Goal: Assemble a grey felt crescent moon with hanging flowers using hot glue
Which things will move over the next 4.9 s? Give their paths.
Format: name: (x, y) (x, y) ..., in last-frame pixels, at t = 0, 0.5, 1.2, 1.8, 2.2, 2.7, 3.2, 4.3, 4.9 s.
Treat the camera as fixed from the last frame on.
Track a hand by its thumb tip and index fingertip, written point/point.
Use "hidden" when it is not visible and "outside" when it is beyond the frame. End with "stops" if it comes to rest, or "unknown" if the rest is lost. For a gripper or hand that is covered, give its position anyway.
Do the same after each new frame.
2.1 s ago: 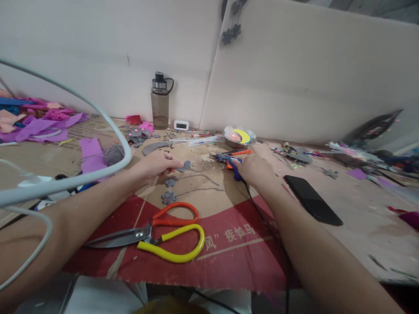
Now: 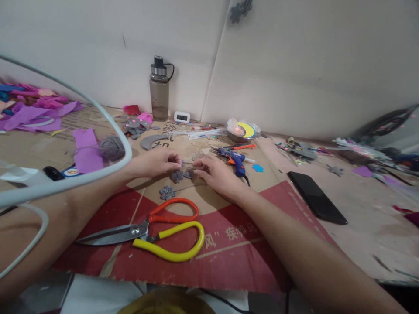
right hand: (196, 170)/(193, 168) (201, 167)/(198, 170) (198, 171)/(197, 175) (197, 173)/(198, 176) (196, 173)/(198, 176) (195, 173)/(198, 177) (195, 173)/(198, 176) (200, 169)/(196, 169) (203, 171)/(193, 172)

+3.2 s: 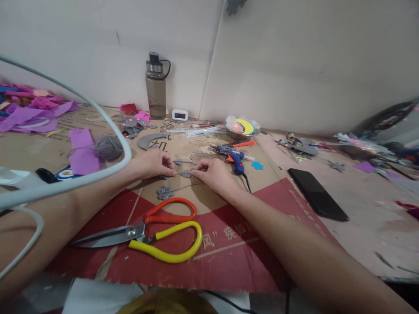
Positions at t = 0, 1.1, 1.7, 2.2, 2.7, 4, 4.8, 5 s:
blue hot glue gun: (235, 157) (235, 157) (235, 157) (235, 157) (235, 157) (235, 157) (231, 154) (234, 145)
left hand: (175, 174)/(170, 172) (175, 175)/(172, 172) (177, 173)/(181, 171) (174, 172)/(183, 174) (173, 173)/(183, 175) (174, 174)/(183, 170) (175, 172)/(173, 174) (177, 170)/(173, 174)
right hand: (193, 172)/(196, 175) (198, 168)/(194, 168) (201, 169)/(190, 171) (205, 171)/(190, 172) (201, 174)/(194, 179) (209, 174)/(200, 181) (234, 164)/(234, 163) unknown

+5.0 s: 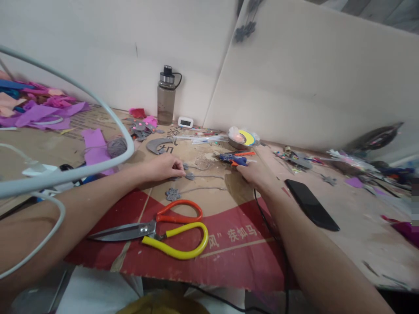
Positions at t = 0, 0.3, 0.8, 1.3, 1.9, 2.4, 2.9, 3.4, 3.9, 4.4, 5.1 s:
blue hot glue gun: (239, 153) (244, 142) (222, 155) (215, 164) stops

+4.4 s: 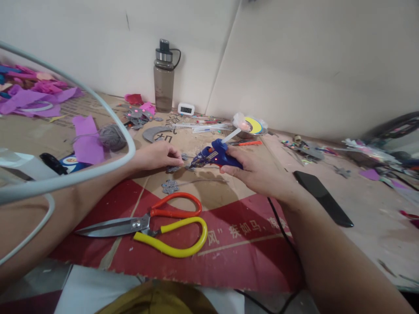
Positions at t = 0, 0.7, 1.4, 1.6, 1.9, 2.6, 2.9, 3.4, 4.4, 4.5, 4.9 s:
blue hot glue gun: (216, 154) (216, 154) (216, 155) (218, 152) (237, 137) (241, 152) (247, 155) stops
grey yarn strand with felt flower: (173, 169) (172, 170) (172, 169) (172, 169) (172, 170) (172, 171) (173, 171) (177, 169) (182, 169) stops
left hand: (183, 163)/(177, 167) (183, 163)/(177, 167) (182, 164)/(177, 166) (181, 164)/(177, 166) (180, 164)/(177, 166) (180, 166)/(177, 167) (178, 166)/(177, 167) (176, 165)/(174, 167) (179, 165)/(184, 168) stops
right hand: (223, 164)/(217, 157) (220, 164)/(215, 153) (223, 165)/(218, 161) (224, 163)/(219, 158) (239, 147)/(234, 146) (234, 150)/(239, 149) (195, 172)/(197, 170) (199, 169)/(199, 172) (204, 169)/(190, 163) (204, 169)/(189, 164) (204, 170)/(189, 166)

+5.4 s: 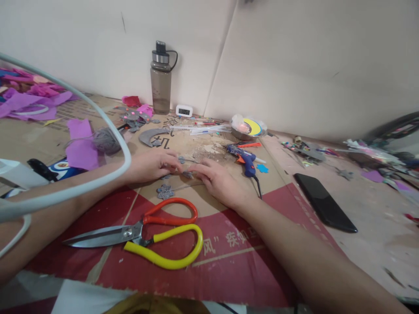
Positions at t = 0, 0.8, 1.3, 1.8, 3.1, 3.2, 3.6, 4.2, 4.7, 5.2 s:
left hand: (175, 169)/(181, 175) (175, 169)/(182, 175) (175, 170)/(182, 175) (174, 170)/(181, 175) (176, 170)/(181, 174) (175, 169)/(181, 174) (174, 170)/(177, 170) (175, 169)/(176, 167) (175, 175)/(173, 170) (168, 168)/(167, 164)
right hand: (200, 174)/(185, 171) (200, 174)/(186, 175) (201, 174)/(186, 174) (206, 174)/(199, 169) (204, 169)/(198, 169) (206, 168)/(202, 166) (204, 172)/(204, 176) (214, 167)/(210, 167) (211, 170)/(208, 173) (218, 167)/(210, 167)

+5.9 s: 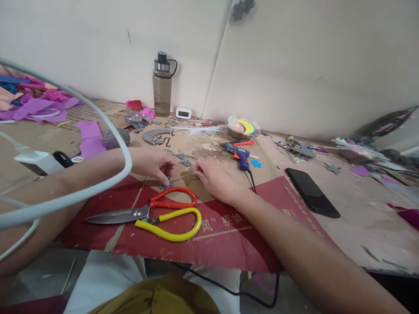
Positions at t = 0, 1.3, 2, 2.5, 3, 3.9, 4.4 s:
grey yarn strand with felt flower: (166, 184) (163, 175) stops
left hand: (169, 183)/(168, 178) (167, 175)/(170, 173) (168, 165)/(169, 164) (158, 138)/(159, 139) (167, 140)/(164, 143) (195, 154)/(196, 144) (196, 152)/(194, 149)
right hand: (197, 171)/(196, 176) (203, 164)/(202, 164) (213, 154)/(210, 159) (221, 146)/(219, 154) (217, 152)/(215, 155) (201, 154)/(201, 162) (202, 153)/(203, 160)

